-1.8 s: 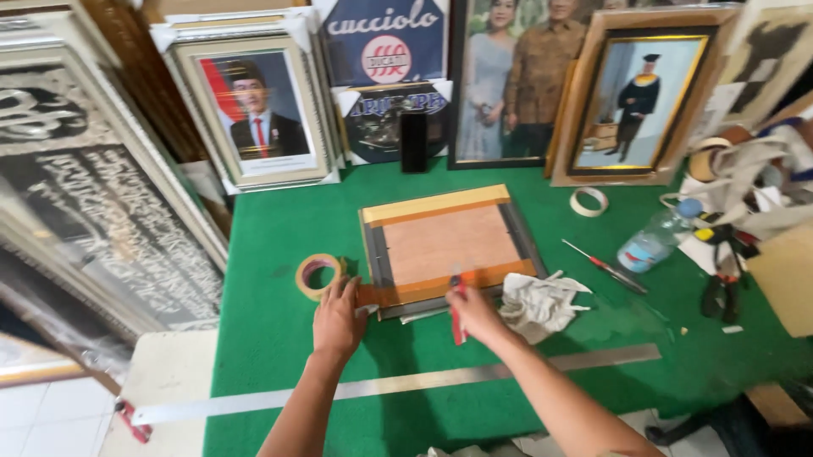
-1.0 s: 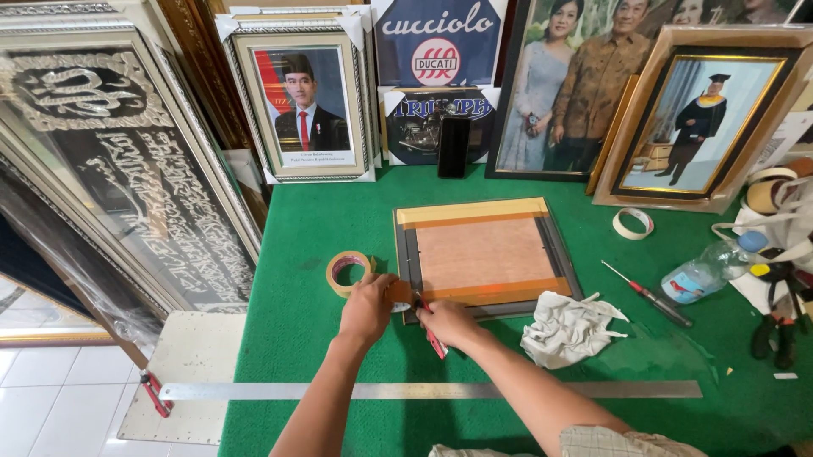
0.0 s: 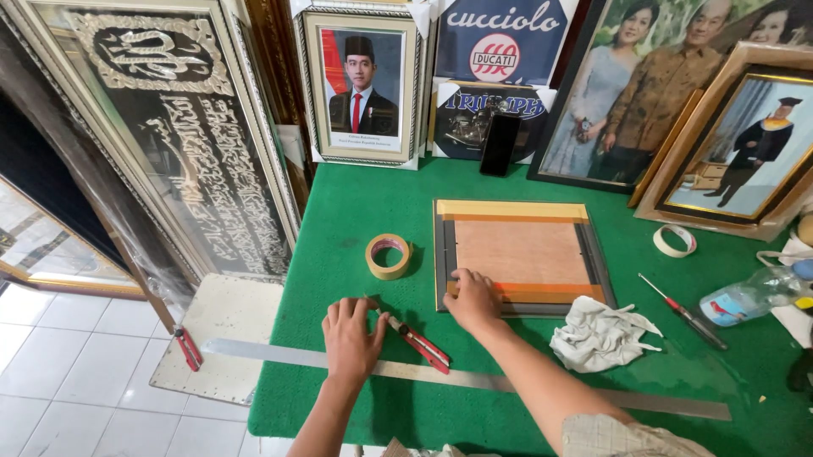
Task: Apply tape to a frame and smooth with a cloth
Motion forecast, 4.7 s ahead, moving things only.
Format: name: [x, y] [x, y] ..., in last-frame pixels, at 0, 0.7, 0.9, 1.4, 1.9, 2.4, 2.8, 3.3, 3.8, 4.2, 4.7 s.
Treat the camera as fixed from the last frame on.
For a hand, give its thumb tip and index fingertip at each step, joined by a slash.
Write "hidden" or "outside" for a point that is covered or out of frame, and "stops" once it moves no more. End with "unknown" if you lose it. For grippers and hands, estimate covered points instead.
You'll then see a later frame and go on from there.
tan paper tape roll: [389, 255] [389, 254] [430, 266] [502, 309] [436, 294] [429, 304] [427, 306] [431, 306] stops
left hand: [386, 315]/[374, 309] [393, 280]/[397, 268] [418, 281]/[426, 272] [505, 318]/[503, 309] [451, 316]/[440, 286] [461, 296]/[438, 282] [453, 295]/[439, 284] [449, 296]/[442, 285] stops
right hand: [449, 295]/[453, 276] [523, 308]/[527, 298] [594, 331]/[598, 328] [535, 307]/[534, 306] [597, 299]/[602, 298] [619, 311]/[624, 310] [620, 313]/[624, 312] [620, 313]/[624, 312] [621, 312]/[624, 310] [619, 314]/[623, 313] [618, 309]/[637, 311]

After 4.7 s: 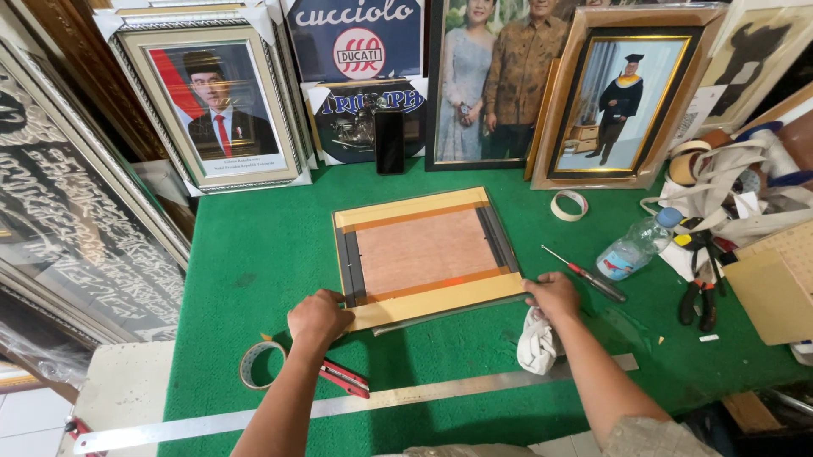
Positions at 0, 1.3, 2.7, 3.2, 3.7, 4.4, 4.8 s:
tan paper tape roll: [338, 329] [304, 334] stops
white cloth: [539, 341] [539, 341] [465, 335] [433, 318] [446, 299] [517, 316] [516, 314]
left hand: [348, 315]/[345, 303] [341, 304]/[345, 303] [339, 306]/[336, 307] [334, 301]/[339, 306] [342, 297]/[344, 304] stops
right hand: [522, 285]/[541, 282] [525, 284]/[542, 281] [473, 335]/[467, 310] [413, 313]/[424, 297] [446, 324]/[431, 296] [517, 309]/[519, 276] [514, 312]/[506, 280]

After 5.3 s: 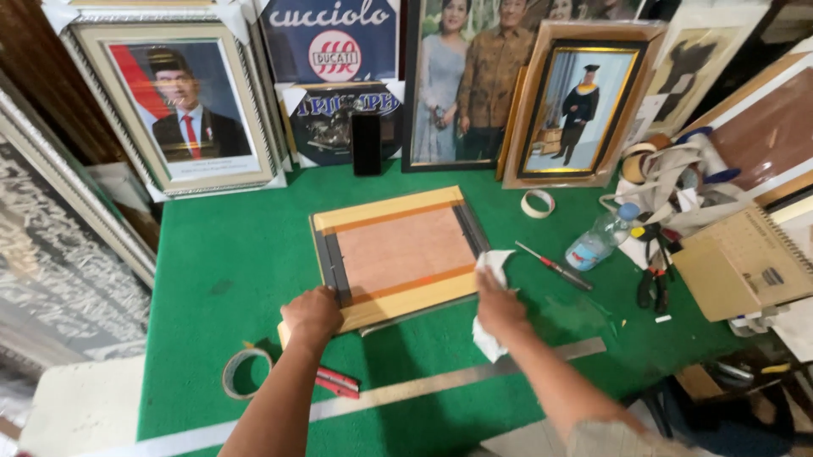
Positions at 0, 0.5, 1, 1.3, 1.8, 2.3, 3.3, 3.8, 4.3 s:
tan paper tape roll: [288, 333] [289, 329] [285, 328] [284, 323] [278, 324] stops
white cloth: [492, 306] [401, 311] [410, 303] [369, 307] [358, 313] [350, 317] [404, 314] [390, 320] [374, 318]
left hand: [336, 295]/[328, 303] [333, 301]/[327, 301] [326, 301]/[325, 302] [334, 304]/[325, 300] [329, 313]/[329, 301] [323, 316]/[329, 294] [314, 310]/[324, 302] [323, 306]/[329, 297] [323, 304]/[329, 296]
right hand: [492, 308]/[481, 277] [396, 341]/[370, 314] [408, 328]/[394, 301] [376, 337]/[371, 333] [367, 346]/[340, 333] [357, 349]/[327, 340] [409, 333]/[390, 295] [403, 333]/[370, 318] [375, 336]/[352, 324]

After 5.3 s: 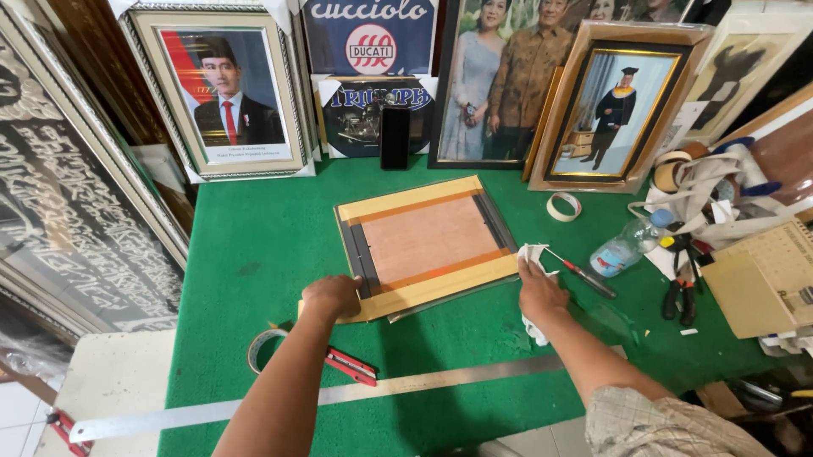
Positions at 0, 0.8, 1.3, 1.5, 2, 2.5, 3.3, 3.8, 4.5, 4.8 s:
tan paper tape roll: [306, 308] [305, 307] [299, 308] [301, 308] [302, 308] [302, 307] [303, 306] [304, 309] [332, 295] [306, 304]
red utility knife: [348, 364] [348, 364] [348, 364] [354, 353] [377, 323] [373, 320] [374, 319] [378, 332] [407, 326] [401, 317]
white cloth: [536, 292] [394, 296] [435, 301] stops
left hand: [349, 302]/[362, 282] [356, 293]/[351, 292] [345, 300]/[351, 289] [346, 299]/[353, 287] [356, 287]/[351, 292] [354, 289]/[353, 293] [359, 287]/[355, 290] [359, 284]/[353, 291] [332, 305]/[341, 266] [319, 332]/[326, 292]
right hand: [533, 289]/[522, 261] [393, 317]/[374, 308] [335, 373]/[343, 339] [357, 371]/[359, 356] [374, 339]/[387, 338] [371, 334]/[383, 331] [373, 331]/[384, 329] [379, 349]/[389, 352] [400, 337]/[403, 345] [396, 326]/[398, 329]

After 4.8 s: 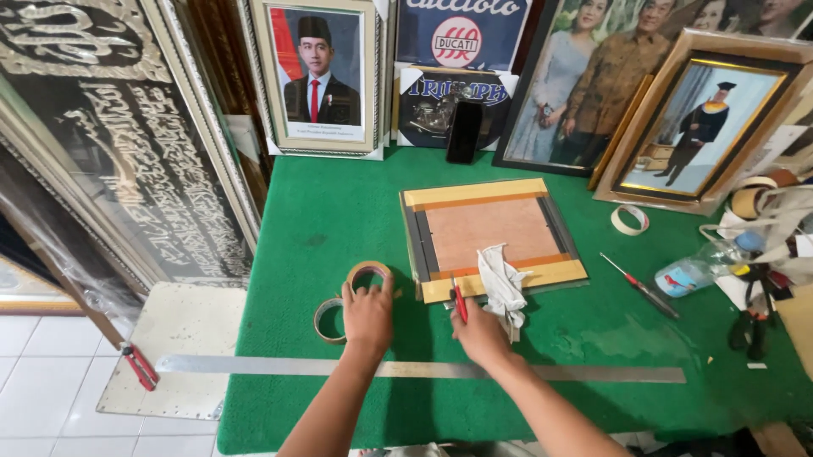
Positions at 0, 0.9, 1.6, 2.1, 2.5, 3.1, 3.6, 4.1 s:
red utility knife: [460, 305] [508, 284] [533, 345] [534, 347] [546, 354] [534, 347] [588, 322] [601, 320]
white cloth: [503, 288] [503, 288] [503, 288] [503, 288] [503, 288] [503, 288] [662, 348] [647, 347]
picture frame with plywood backing: [490, 236] [490, 236] [499, 237] [519, 232] [469, 240] [458, 235] [475, 238] [471, 237]
left hand: [377, 308]/[388, 271] [456, 295]/[454, 276] [428, 269]/[411, 264] [452, 245]/[447, 254] [471, 321]/[451, 314] [486, 289]/[481, 293] [504, 305]/[499, 307] [413, 299]/[398, 284]
right hand: [454, 313]/[455, 316] [509, 301]/[510, 296] [524, 278]/[535, 287] [530, 269]/[539, 280] [530, 284]/[527, 269] [538, 254]/[530, 265] [587, 347]/[585, 324] [525, 305]/[527, 294]

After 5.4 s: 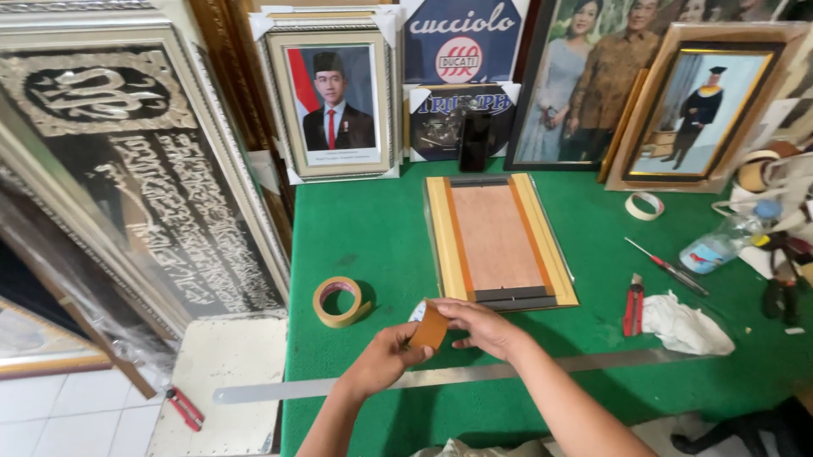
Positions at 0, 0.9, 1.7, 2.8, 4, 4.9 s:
thin brown tape roll: [426, 328] [426, 280] [439, 287] [440, 289] [449, 298] [450, 299]
white cloth: [685, 325] [685, 325] [685, 325] [685, 325] [685, 325] [505, 317]
left hand: [431, 350]/[433, 350] [435, 296]/[431, 280] [455, 301]/[449, 279] [456, 302]/[449, 280] [458, 299]/[454, 284] [461, 296]/[452, 282]
right hand: [439, 309]/[427, 304] [545, 264]/[544, 263] [551, 288]/[555, 289] [551, 285]/[578, 279] [614, 307]/[624, 289] [473, 311]/[466, 297]

